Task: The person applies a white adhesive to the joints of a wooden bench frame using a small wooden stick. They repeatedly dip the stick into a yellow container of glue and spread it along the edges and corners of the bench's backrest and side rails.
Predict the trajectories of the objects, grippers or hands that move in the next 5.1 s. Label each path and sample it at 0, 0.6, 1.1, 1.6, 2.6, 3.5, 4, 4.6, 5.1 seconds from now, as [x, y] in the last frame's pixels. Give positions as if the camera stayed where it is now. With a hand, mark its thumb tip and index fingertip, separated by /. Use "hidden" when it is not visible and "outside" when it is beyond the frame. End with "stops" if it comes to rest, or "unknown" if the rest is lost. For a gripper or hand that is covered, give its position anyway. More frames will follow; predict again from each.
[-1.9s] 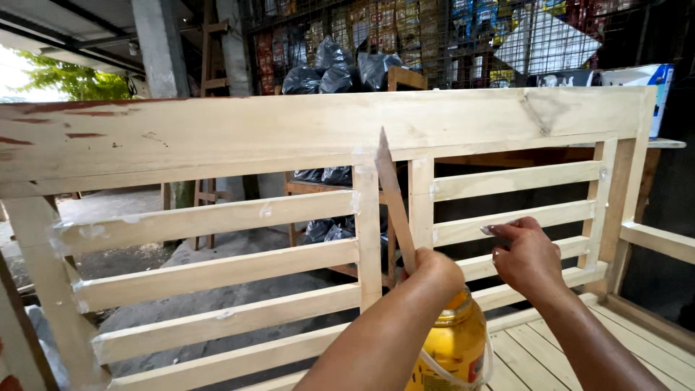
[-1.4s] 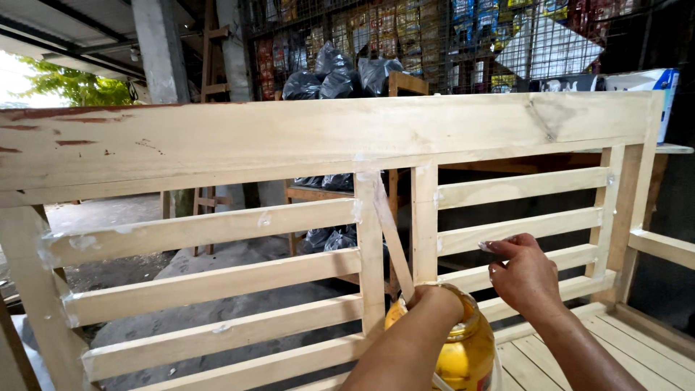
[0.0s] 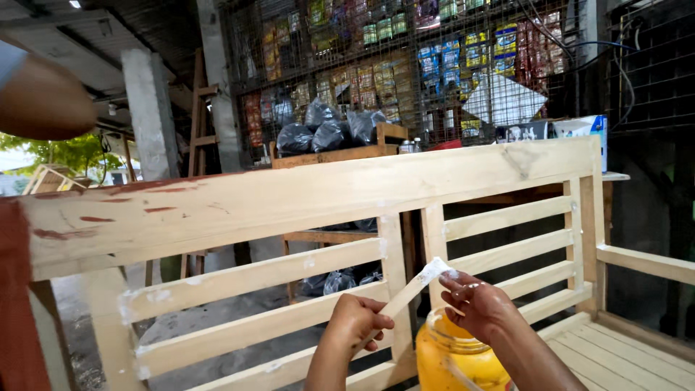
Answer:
flat wooden glue stick: [382, 319] [374, 284] [369, 285] [371, 281] [355, 278] [348, 278] [342, 279] stops
left hand: [394, 322]/[395, 313] [382, 287]/[386, 278] [373, 288]/[376, 281] [376, 284]/[376, 275] [361, 278]/[359, 267] [353, 280]/[353, 269] [347, 278]/[347, 268] stops
right hand: [451, 288]/[442, 270] [396, 245]/[386, 211] [403, 235]/[394, 199] [403, 241]/[397, 204] [389, 240]/[381, 212] [382, 241]/[371, 211] [374, 247]/[361, 213] [394, 239]/[393, 206] [405, 244]/[396, 204]

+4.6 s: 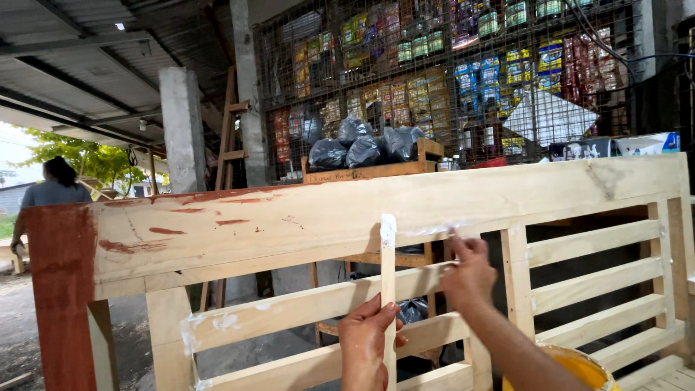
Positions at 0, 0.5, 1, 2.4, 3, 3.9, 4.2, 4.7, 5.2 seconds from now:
flat wooden glue stick: [389, 304] [386, 305] [385, 304] [361, 305] [352, 302] [348, 303] [344, 304] [343, 300] [338, 301]
left hand: [395, 305]/[392, 293] [393, 305]/[391, 294] [391, 305]/[390, 293] [367, 311]/[365, 297] [357, 307]/[356, 293] [353, 308]/[352, 295] [350, 308]/[349, 295] [349, 305]/[349, 291] [343, 306]/[343, 291]
right hand: [447, 263]/[445, 226] [460, 269]/[449, 225] [441, 269]/[428, 229] [391, 285]/[380, 241] [394, 284]/[374, 249] [404, 258]/[381, 232] [387, 278]/[369, 241] [385, 285]/[372, 247] [368, 283]/[354, 243]

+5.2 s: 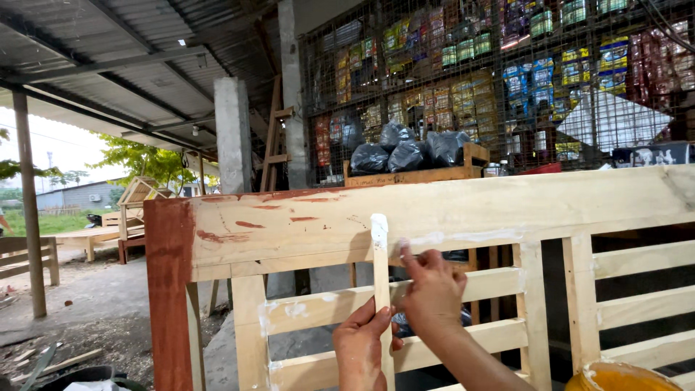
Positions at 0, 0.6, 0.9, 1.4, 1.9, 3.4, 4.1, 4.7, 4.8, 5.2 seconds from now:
flat wooden glue stick: [382, 304] [370, 305] [371, 308] [365, 305] [369, 295] [348, 290] [347, 291] [342, 294] [342, 294] [335, 292]
left hand: [387, 309]/[387, 294] [375, 308]/[374, 294] [378, 313]/[376, 298] [370, 307]/[369, 294] [374, 294]/[372, 280] [356, 264]/[360, 259] [357, 264]/[360, 269] [350, 269]/[350, 263] [349, 272]/[352, 270] [344, 262]/[343, 257]
right hand: [413, 288]/[399, 247] [406, 273]/[387, 241] [401, 265]/[375, 236] [403, 274]/[392, 243] [406, 278]/[397, 250] [398, 269]/[391, 239] [399, 272]/[389, 241] [388, 251]/[383, 211] [389, 251]/[380, 213] [396, 251]/[384, 225]

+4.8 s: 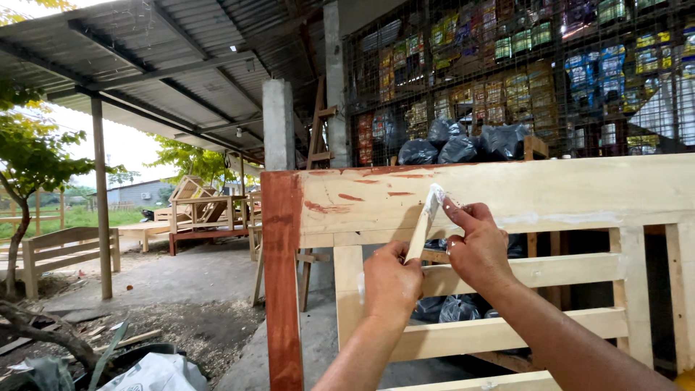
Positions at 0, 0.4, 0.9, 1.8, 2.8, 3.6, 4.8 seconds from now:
flat wooden glue stick: [407, 282] [399, 280] [395, 285] [394, 282] [390, 282] [384, 276] [371, 277]
left hand: [414, 261]/[417, 258] [409, 250]/[406, 246] [407, 250]/[409, 255] [406, 247]/[403, 245] [404, 246]/[406, 245] [392, 244]/[395, 248] [380, 243]/[385, 243]
right hand: [452, 243]/[442, 203] [460, 242]/[448, 215] [460, 265]/[445, 233] [441, 269]/[423, 235] [477, 268]/[466, 227] [430, 267]/[416, 239] [425, 277]/[414, 235]

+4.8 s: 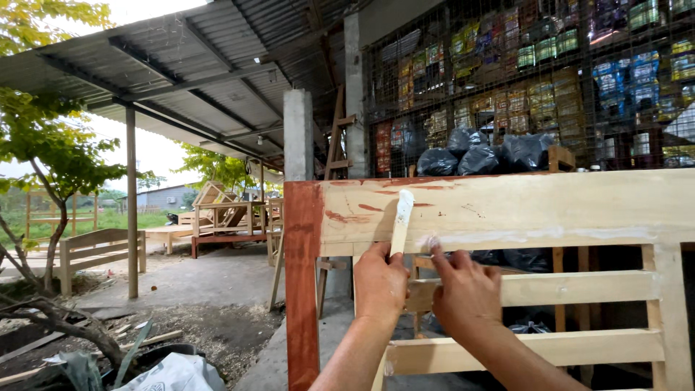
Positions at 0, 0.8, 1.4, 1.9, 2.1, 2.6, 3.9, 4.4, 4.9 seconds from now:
left hand: [399, 253]/[404, 254] [407, 260]/[418, 265] [386, 252]/[390, 260] [386, 253]/[391, 263] [383, 254]/[390, 263] [379, 255]/[388, 263] [376, 252]/[385, 261] stops
right hand: [444, 289]/[434, 246] [441, 236]/[434, 212] [441, 235]/[413, 198] [440, 233]/[413, 212] [449, 239]/[427, 217] [436, 278]/[414, 243] [429, 286]/[415, 254] [432, 288]/[418, 254] [437, 282]/[431, 246]

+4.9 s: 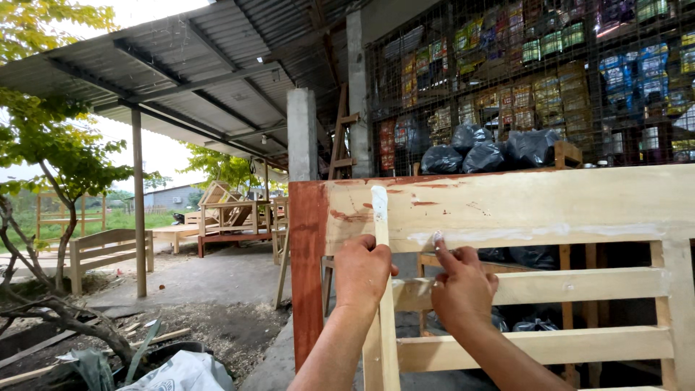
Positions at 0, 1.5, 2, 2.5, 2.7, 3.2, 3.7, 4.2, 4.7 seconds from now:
flat wooden glue stick: [386, 288] [386, 289] [379, 296] [396, 306] [394, 305] [383, 305] [365, 292] stops
left hand: [379, 249]/[389, 260] [377, 250]/[387, 256] [384, 267]/[392, 268] [403, 290]/[405, 295] [399, 288]/[401, 294] [389, 279]/[393, 282] [368, 254]/[375, 256] stops
right hand: [442, 280]/[436, 244] [423, 279]/[402, 249] [432, 266]/[420, 225] [427, 247]/[416, 228] [428, 253]/[416, 227] [434, 254]/[423, 228] [415, 283]/[401, 239] [411, 284]/[397, 241] [407, 282]/[390, 237]

